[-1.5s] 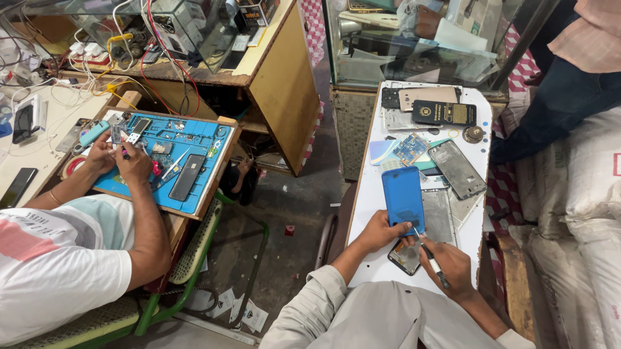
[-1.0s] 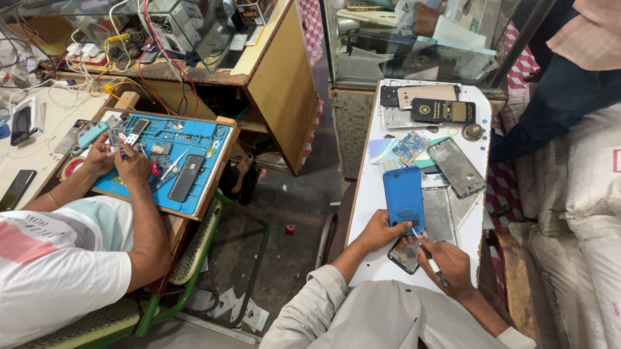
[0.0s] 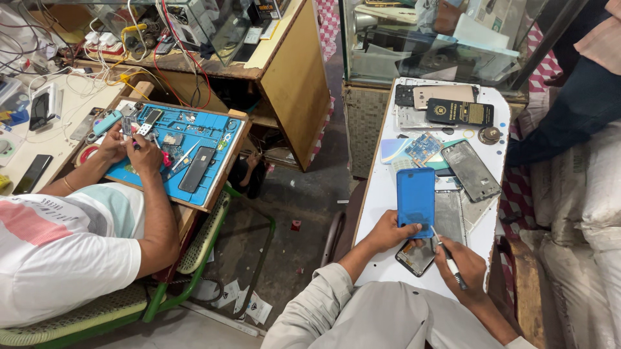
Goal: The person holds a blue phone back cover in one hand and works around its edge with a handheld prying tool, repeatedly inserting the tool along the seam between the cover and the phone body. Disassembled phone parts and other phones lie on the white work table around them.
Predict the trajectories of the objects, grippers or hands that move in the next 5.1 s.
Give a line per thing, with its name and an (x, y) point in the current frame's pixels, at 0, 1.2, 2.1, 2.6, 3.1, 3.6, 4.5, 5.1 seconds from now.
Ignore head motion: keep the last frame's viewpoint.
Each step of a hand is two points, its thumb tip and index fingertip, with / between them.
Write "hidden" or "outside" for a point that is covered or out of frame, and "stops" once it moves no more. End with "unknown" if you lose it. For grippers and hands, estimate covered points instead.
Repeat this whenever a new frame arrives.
blue phone back cover: (415, 202) (415, 201) (413, 199) (412, 200) (421, 196) (448, 234) (426, 213) (427, 214)
black and white prying tool: (448, 260) (446, 261) (448, 260) (465, 262) (467, 261) (497, 254) (441, 259) (432, 261)
left hand: (423, 225)/(425, 227) (422, 224)/(424, 224) (421, 223)/(424, 224) (422, 223)/(425, 225) (426, 226)/(422, 203) (421, 251)/(425, 243) (407, 221)/(413, 200) (407, 217)/(414, 201)
right hand: (437, 248)/(440, 239) (435, 249)/(439, 242) (436, 246)/(440, 239) (454, 245)/(462, 227) (453, 239)/(458, 225) (471, 238)/(493, 221) (432, 247)/(433, 234) (420, 254)/(420, 245)

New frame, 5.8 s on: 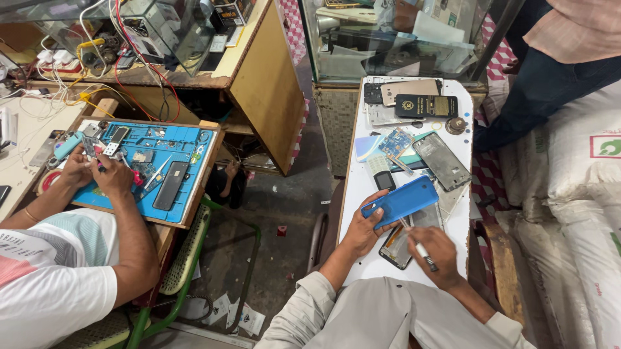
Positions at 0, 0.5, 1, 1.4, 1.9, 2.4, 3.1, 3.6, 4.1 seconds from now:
blue phone back cover: (400, 203) (407, 204) (410, 217) (412, 222) (408, 213) (415, 223) (412, 219) stops
black and white prying tool: (420, 247) (451, 240) (464, 238) (461, 239) (464, 244) (420, 251) (439, 240) stops
left hand: (380, 207)/(386, 193) (386, 209)/(393, 195) (391, 216)/(396, 205) (392, 220)/(404, 209) (385, 210)/(397, 200) (396, 220)/(408, 209) stops
right hand: (410, 240)/(410, 232) (438, 228)/(448, 218) (450, 228)/(456, 217) (449, 223)/(455, 216) (450, 229)/(463, 213) (410, 245)/(414, 235) (430, 233)/(434, 225) stops

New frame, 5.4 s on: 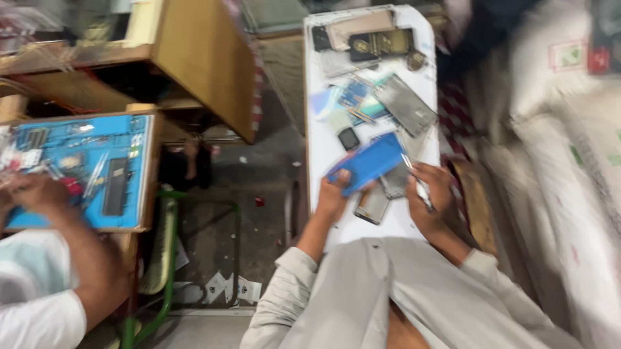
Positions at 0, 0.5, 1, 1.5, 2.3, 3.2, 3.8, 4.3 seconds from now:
blue phone back cover: (367, 164) (367, 173) (365, 174) (363, 175) (372, 177) (378, 168) (355, 173) (337, 180)
black and white prying tool: (419, 186) (412, 190) (413, 192) (413, 193) (425, 193) (433, 170) (413, 187) (398, 201)
left hand: (349, 172)/(355, 157) (345, 174)/(354, 161) (344, 176)/(352, 163) (343, 177)/(352, 164) (349, 177)/(357, 165) (388, 194)/(387, 157) (373, 170)/(378, 149) (361, 179)/(374, 173)
right hand: (410, 178)/(412, 171) (399, 185)/(401, 175) (401, 184)/(404, 174) (402, 184)/(403, 174) (412, 187)/(415, 168) (413, 164)/(418, 153) (414, 194)/(397, 168) (384, 192)/(387, 184)

